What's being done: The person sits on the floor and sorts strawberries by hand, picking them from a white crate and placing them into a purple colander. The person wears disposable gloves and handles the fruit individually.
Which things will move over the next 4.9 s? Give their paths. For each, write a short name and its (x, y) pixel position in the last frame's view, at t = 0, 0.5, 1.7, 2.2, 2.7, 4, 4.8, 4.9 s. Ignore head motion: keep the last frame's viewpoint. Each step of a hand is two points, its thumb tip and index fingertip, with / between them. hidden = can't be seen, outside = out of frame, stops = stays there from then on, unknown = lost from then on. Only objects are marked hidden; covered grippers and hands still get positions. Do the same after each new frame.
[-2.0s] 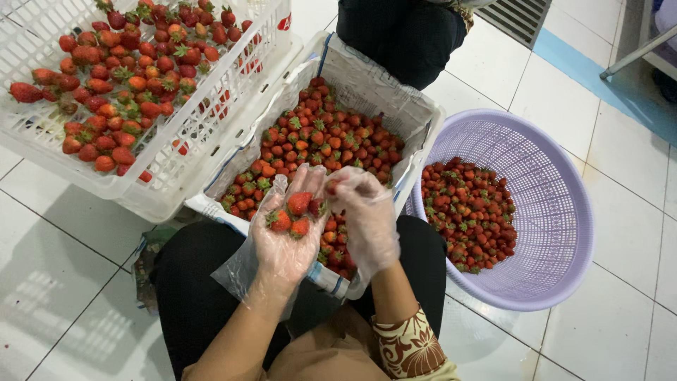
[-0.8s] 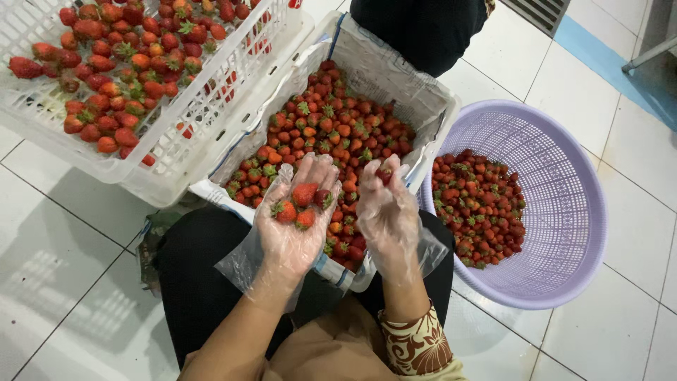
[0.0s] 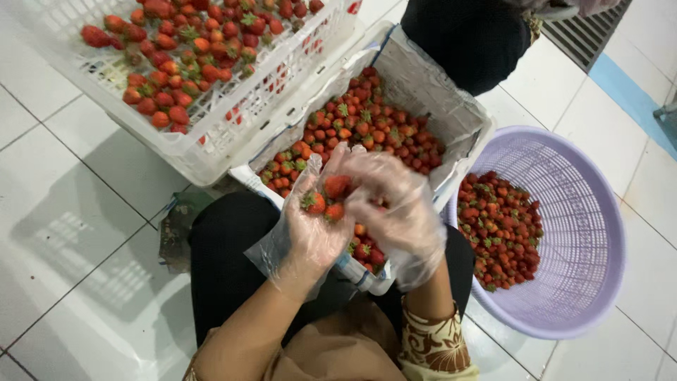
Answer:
dark red strawberry: (370, 192) (408, 194) (441, 183) (445, 185) (449, 192) hidden hidden hidden
large red strawberry: (336, 186) (344, 189) (344, 192) (344, 192) (346, 193) (426, 183) (374, 218) (374, 217)
small orange-red strawberry: (334, 211) (339, 216) (340, 217) (340, 216) (342, 218) (343, 222) (342, 216) (344, 216)
left hand: (307, 172)/(333, 145) (318, 177)/(352, 148) (320, 178)/(350, 150) (321, 177)/(352, 151) (322, 177)/(356, 151) (323, 176)/(361, 156) (314, 174)/(354, 151) (313, 174)/(354, 151)
right hand: (344, 198)/(349, 172) (410, 185)/(408, 191) (465, 180)/(451, 164) (470, 177)/(446, 172) (486, 180)/(452, 173) (444, 169)/(421, 172) (343, 236)/(341, 208) (342, 234)/(340, 204)

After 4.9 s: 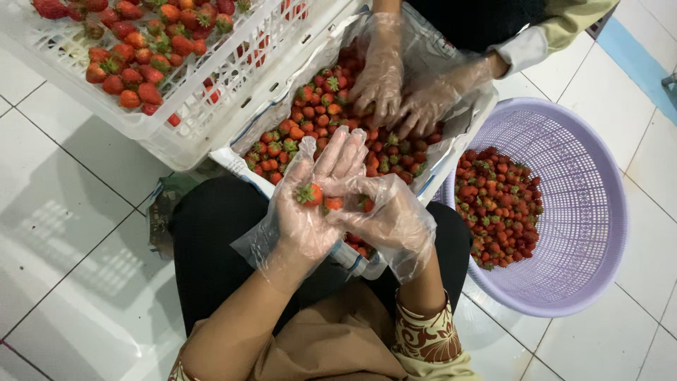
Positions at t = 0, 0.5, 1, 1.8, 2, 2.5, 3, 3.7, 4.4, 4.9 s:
large red strawberry: (365, 203) (372, 192) (370, 185) (345, 196) (357, 188) (372, 189) (388, 189) (397, 189) (393, 186) hidden
small orange-red strawberry: (333, 202) (337, 183) (338, 184) hidden hidden hidden hidden hidden hidden hidden
green-capped red strawberry: (309, 195) (304, 194) (295, 197) (305, 184) (322, 179) (371, 171) (352, 167) (358, 178) (364, 173) hidden
left hand: (298, 157)/(345, 131) (293, 159)/(341, 129) (283, 158)/(329, 124) (293, 150)/(325, 122) (300, 148)/(331, 122) (307, 150)/(343, 127) (330, 165)/(347, 149) (337, 169)/(348, 156) (338, 163)/(366, 172) (240, 131)/(268, 115)
right hand: (331, 222)/(329, 190) (329, 202)/(338, 168) (328, 193)/(337, 172) (307, 209)/(308, 170) (328, 193)/(324, 172) (385, 161)/(363, 168) (349, 185)/(358, 154) (360, 182)/(362, 167) (368, 178)/(363, 171) (552, 193)/(511, 172)

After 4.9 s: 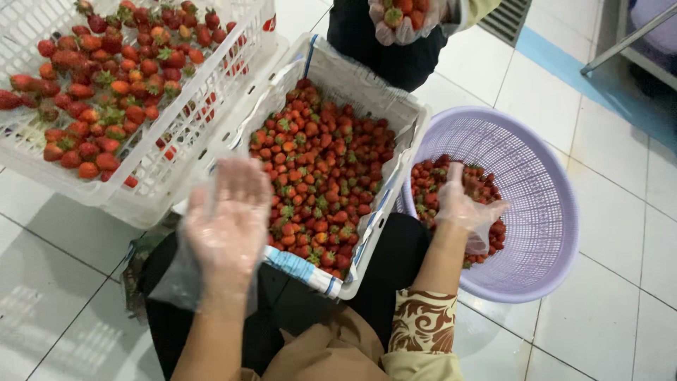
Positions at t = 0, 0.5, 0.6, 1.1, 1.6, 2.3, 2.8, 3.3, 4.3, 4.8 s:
left hand: (199, 179)/(223, 161) (171, 186)/(192, 161) (172, 187)/(194, 161) (177, 188)/(199, 162) (181, 186)/(204, 162) (219, 183)/(239, 167) (257, 185)/(275, 172) (251, 181)/(266, 174) (250, 181)/(270, 167) (255, 184)/(274, 171)
right hand: (495, 190)/(459, 178) (269, 251)/(261, 219) (274, 251)/(264, 222) (281, 251)/(273, 226) (293, 248)/(266, 232) (279, 214)/(283, 196) (273, 226)/(269, 196) (273, 229)/(259, 206) (323, 184)/(327, 174) (305, 204)/(303, 199)

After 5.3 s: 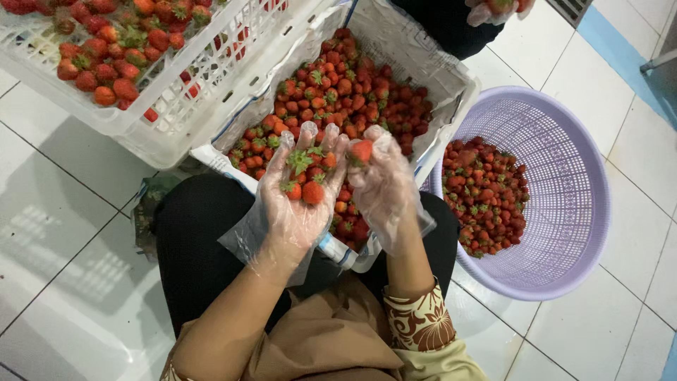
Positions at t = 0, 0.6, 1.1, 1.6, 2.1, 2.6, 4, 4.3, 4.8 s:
plump orange-red strawberry: (361, 151) (377, 155) (371, 171) (390, 167) (364, 178) (389, 184) hidden hidden hidden
small red strawberry: (329, 160) (328, 160) (335, 159) (391, 147) hidden hidden hidden hidden hidden
leafy strawberry: (299, 162) (298, 160) (311, 163) (313, 163) (326, 166) (321, 164) (336, 163) (383, 150) (401, 156)
dark red strawberry: (315, 175) (315, 174) (323, 180) (324, 180) (333, 183) (329, 180) hidden (331, 180) (331, 181)
round red strawberry: (312, 193) (311, 192) (318, 197) (319, 197) (327, 200) stops
green-capped orange strawberry: (293, 190) (291, 189) (300, 192) (300, 192) (308, 194) (304, 194) (314, 195) (307, 196) (306, 196)
small orange strawberry: (300, 178) (300, 178) (305, 181) (305, 181) (315, 182) (310, 182) hidden (314, 182) (314, 183)
left hand: (283, 142)/(306, 129) (280, 142)/(306, 127) (292, 145)/(318, 134) (295, 145)/(322, 135) (305, 148)/(330, 132) (301, 145)/(335, 129) (314, 150)/(333, 138) (309, 149)/(338, 133) (309, 149)/(340, 131)
right hand: (376, 142)/(368, 139) (401, 133)/(376, 128) (347, 165)/(348, 158) (405, 140)/(391, 139) (342, 169)/(343, 158) (407, 152)/(385, 146) (324, 174)/(330, 150) (379, 151)/(386, 141) (423, 147)/(411, 141)

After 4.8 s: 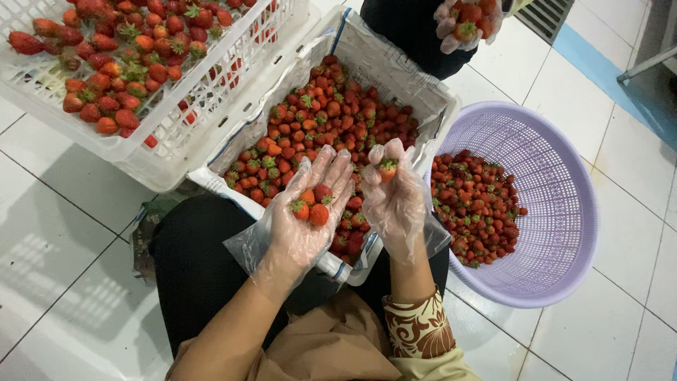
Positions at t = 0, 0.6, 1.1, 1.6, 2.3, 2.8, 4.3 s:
dark red strawberry: (323, 195) (344, 181) (361, 169) (380, 168) hidden hidden hidden
round red strawberry: (318, 215) (315, 212) (313, 214) (311, 213) (339, 188) (359, 170) hidden
green-capped orange strawberry: (299, 210) (296, 206) (294, 208) (292, 208) (284, 205) (301, 208) hidden
small orange strawberry: (307, 197) (303, 193) (301, 194) (298, 195) (286, 193) (297, 194) hidden
left hand: (301, 165)/(330, 148) (289, 165)/(317, 147) (286, 163)/(322, 145) (284, 163)/(320, 143) (273, 169)/(300, 147) (278, 166)/(302, 147) (258, 176)/(295, 151)
right hand: (406, 159)/(395, 154) (324, 199)/(321, 182) (378, 151)/(354, 162) (405, 150)/(375, 163) (314, 193)/(307, 202) (375, 161)/(359, 151) (311, 185)/(320, 165)

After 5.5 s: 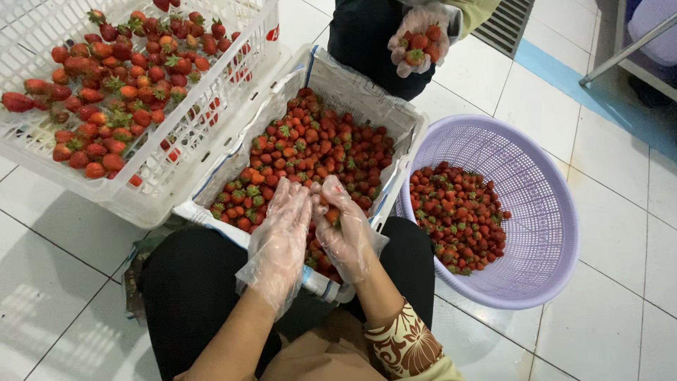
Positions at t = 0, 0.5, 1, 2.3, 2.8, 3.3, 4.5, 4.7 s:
left hand: (288, 203)/(288, 180) (272, 198)/(282, 182) (212, 184)/(245, 159) (178, 192)/(200, 160) (193, 193)/(216, 163) (200, 195)/(223, 168) (260, 184)/(279, 173) (259, 187)/(278, 178)
right hand: (332, 186)/(326, 185) (317, 185)/(310, 184) (402, 168)/(395, 164) (287, 211)/(279, 171) (277, 200)/(273, 174) (281, 194)/(278, 179) (271, 224)/(272, 211) (268, 223)/(266, 210)

